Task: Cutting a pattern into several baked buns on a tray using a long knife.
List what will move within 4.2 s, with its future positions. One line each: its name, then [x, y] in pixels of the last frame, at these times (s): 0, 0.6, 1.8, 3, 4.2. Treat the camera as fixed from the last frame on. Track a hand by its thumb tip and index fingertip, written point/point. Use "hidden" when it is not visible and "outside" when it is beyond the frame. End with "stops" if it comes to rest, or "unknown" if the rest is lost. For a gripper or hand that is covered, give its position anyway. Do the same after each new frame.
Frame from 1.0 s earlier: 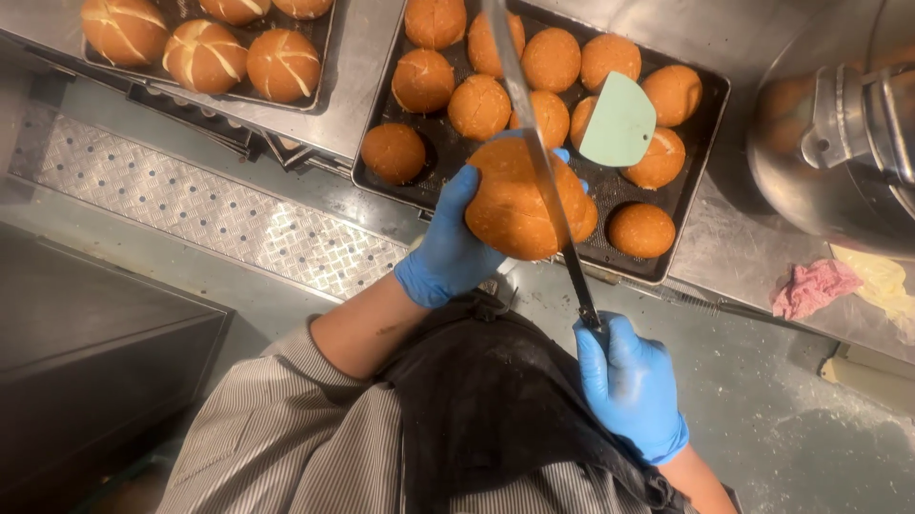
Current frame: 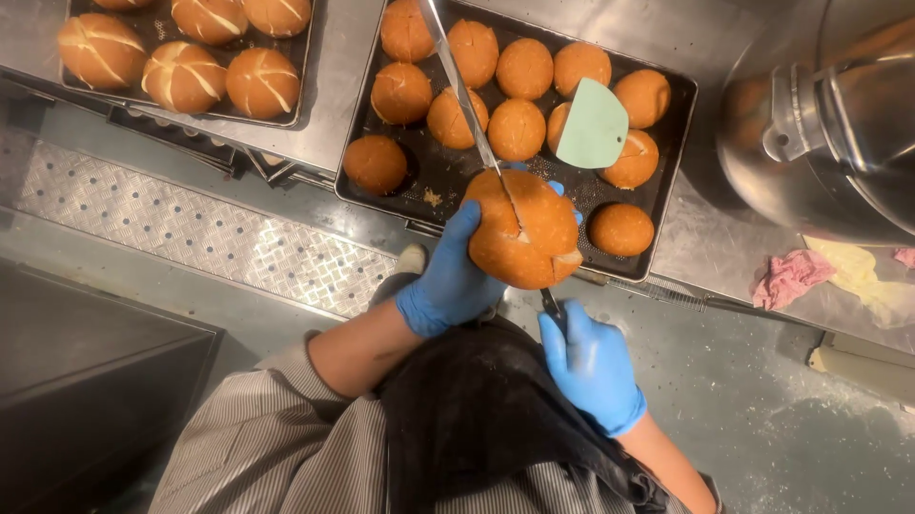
long knife with black handle: [489, 160] [512, 193] [508, 174] [532, 181] [630, 199]
round golden-brown bun: [523, 228] [469, 205] [487, 188] [433, 160] [443, 188]
round golden-brown bun: hidden hidden hidden [498, 195] [510, 213]
left hand: [464, 195]/[524, 171] [433, 179]/[498, 160] [454, 158]/[503, 124] [430, 165]/[424, 148] [515, 232]/[502, 193]
right hand: [544, 322]/[558, 319] [582, 345]/[591, 339] [551, 341]/[559, 334] [555, 291]/[568, 287] [622, 333]/[628, 338]

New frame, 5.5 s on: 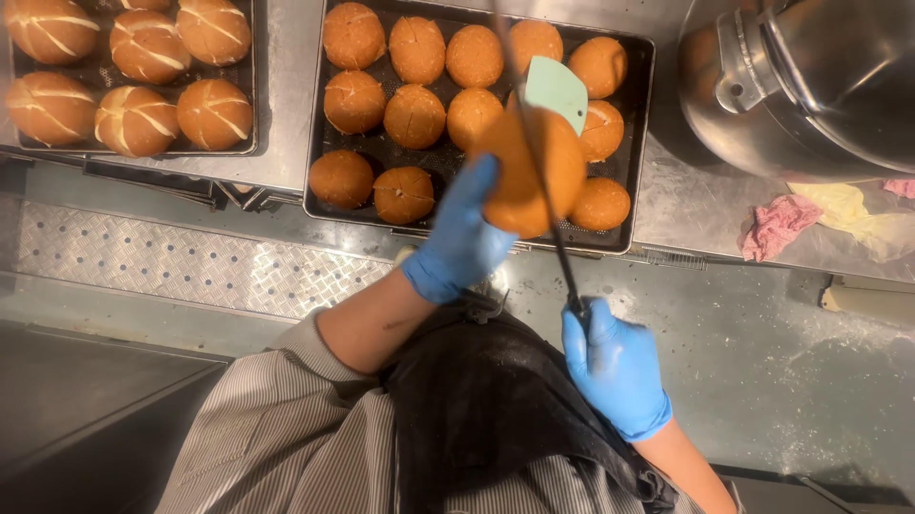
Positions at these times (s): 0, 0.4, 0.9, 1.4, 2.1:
long knife with black handle: [536, 160] [525, 128] [489, 111] stops
round golden-brown bun: [529, 168] [540, 187] [513, 167] stops
left hand: [495, 167]/[534, 132] [504, 186]/[539, 151] [464, 158]/[517, 129] [464, 162]/[516, 128] [471, 160]/[521, 131]
right hand: [568, 318]/[577, 314] [556, 300]/[567, 299] [558, 320]/[567, 313] [559, 324]/[568, 320] [563, 326]/[570, 322]

